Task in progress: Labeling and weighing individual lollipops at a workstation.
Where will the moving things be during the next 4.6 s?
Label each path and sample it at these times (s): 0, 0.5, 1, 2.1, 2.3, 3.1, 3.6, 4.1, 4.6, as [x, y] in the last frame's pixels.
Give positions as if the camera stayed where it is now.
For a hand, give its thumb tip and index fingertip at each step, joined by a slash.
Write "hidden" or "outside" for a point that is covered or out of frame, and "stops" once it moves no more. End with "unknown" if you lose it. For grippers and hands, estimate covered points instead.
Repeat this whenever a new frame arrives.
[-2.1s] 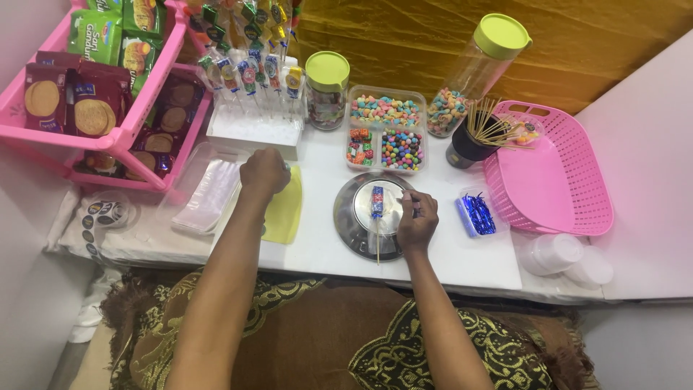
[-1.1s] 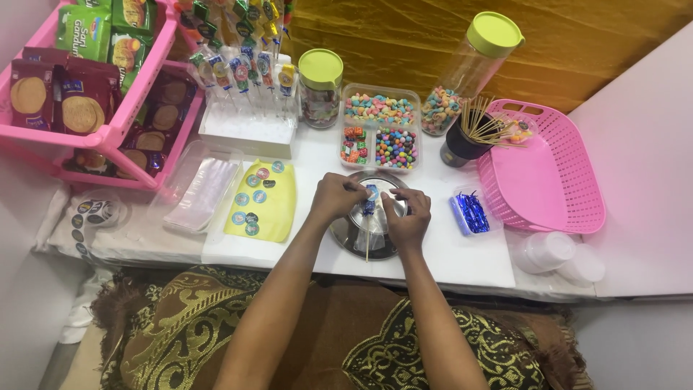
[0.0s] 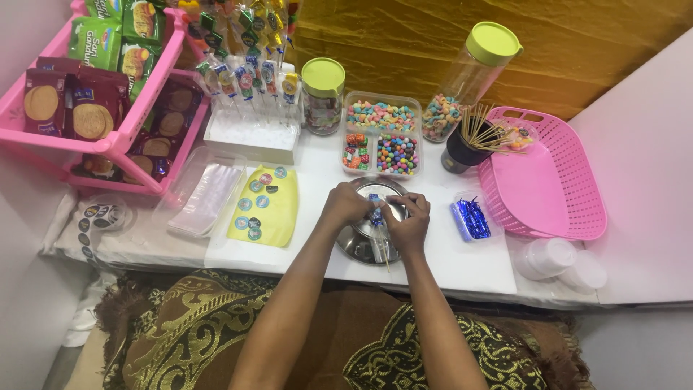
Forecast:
blue wrapped lollipop: [376, 212] [380, 209] [389, 210] [389, 213] [389, 212] [387, 211] [388, 210] [403, 207] [385, 192]
left hand: [378, 208]/[369, 205] [384, 199]/[375, 193] [392, 195]/[391, 194] [393, 206]/[393, 203] [393, 205]/[392, 201] [390, 201]/[390, 198] [391, 207]/[390, 199] [403, 225]/[397, 206] [388, 208]/[384, 194]
right hand: [380, 203]/[389, 201] [387, 202]/[400, 188] [401, 200]/[400, 205] [400, 202]/[401, 209] [400, 202]/[401, 209] [399, 199]/[398, 207] [401, 199]/[399, 208] [415, 199]/[406, 205] [425, 199]/[405, 196]

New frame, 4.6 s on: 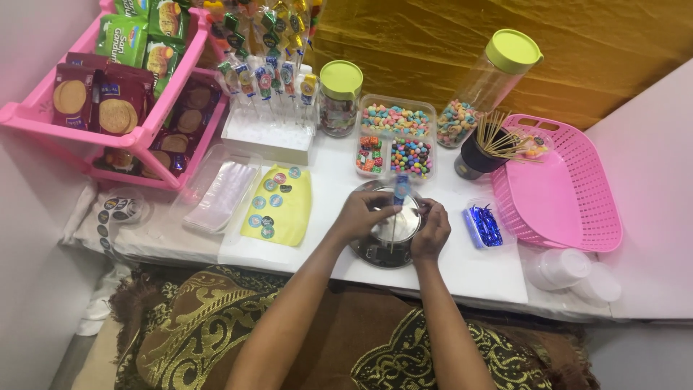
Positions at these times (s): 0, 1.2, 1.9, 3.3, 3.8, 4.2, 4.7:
blue wrapped lollipop: [400, 195] [197, 84] [206, 79] [210, 85] stops
round blue label sticker: hidden [202, 86] [211, 80] [215, 88] stops
left hand: [402, 211]/[398, 197] [212, 98]/[209, 93] [220, 92]/[215, 87] [223, 101]/[222, 99] [224, 101]/[224, 100] [223, 103]/[222, 104] [226, 103]/[221, 95]
right hand: [438, 203]/[418, 200] [434, 201]/[413, 215] stops

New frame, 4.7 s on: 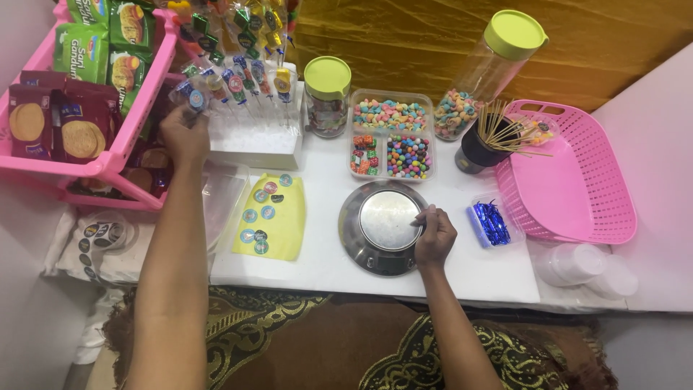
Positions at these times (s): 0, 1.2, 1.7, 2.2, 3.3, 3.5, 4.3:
bare wooden skewer: hidden hidden hidden hidden [562, 142] [447, 205] [367, 216]
left hand: [207, 114]/[201, 105] [403, 271]/[376, 201] [405, 263]/[370, 198] [404, 262]/[371, 196] [383, 243]/[364, 200] [361, 218]/[360, 216] [371, 224]/[364, 225]
right hand: [433, 205]/[414, 221] [421, 210]/[419, 220] [433, 199]/[434, 199] [554, 116]/[555, 111] [580, 119]/[582, 133] [461, 216]/[461, 228] [374, 230]/[381, 231]

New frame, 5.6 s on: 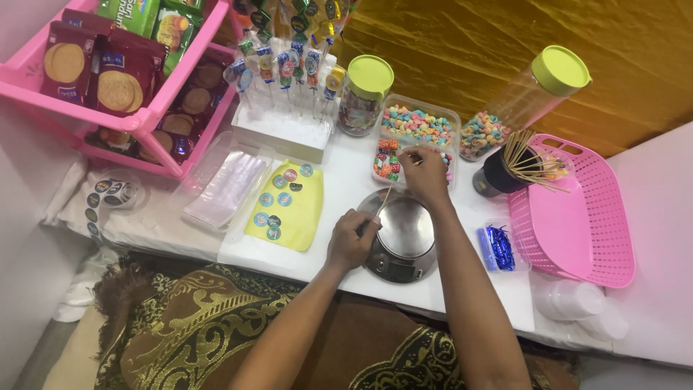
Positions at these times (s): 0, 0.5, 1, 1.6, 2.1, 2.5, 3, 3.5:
bare wooden skewer: [382, 205] [378, 198] [378, 198] [376, 208] [384, 207] [370, 201] [391, 210] [395, 211]
small red candy: hidden hidden hidden [398, 227] [417, 195] [418, 187] [420, 186] [412, 194]
left hand: [378, 216]/[379, 225] [374, 213]/[372, 229] [375, 214]/[373, 228] [374, 219]/[371, 232] [380, 219]/[375, 236] [379, 219]/[371, 207] [386, 223]/[387, 213] [386, 223]/[387, 217]
right hand: [397, 155]/[399, 153] [384, 161]/[385, 155] [397, 160]/[398, 158] [402, 234]/[405, 225] [414, 199]/[410, 196] [411, 193]/[418, 182] [416, 190]/[420, 177] [417, 190]/[417, 184]

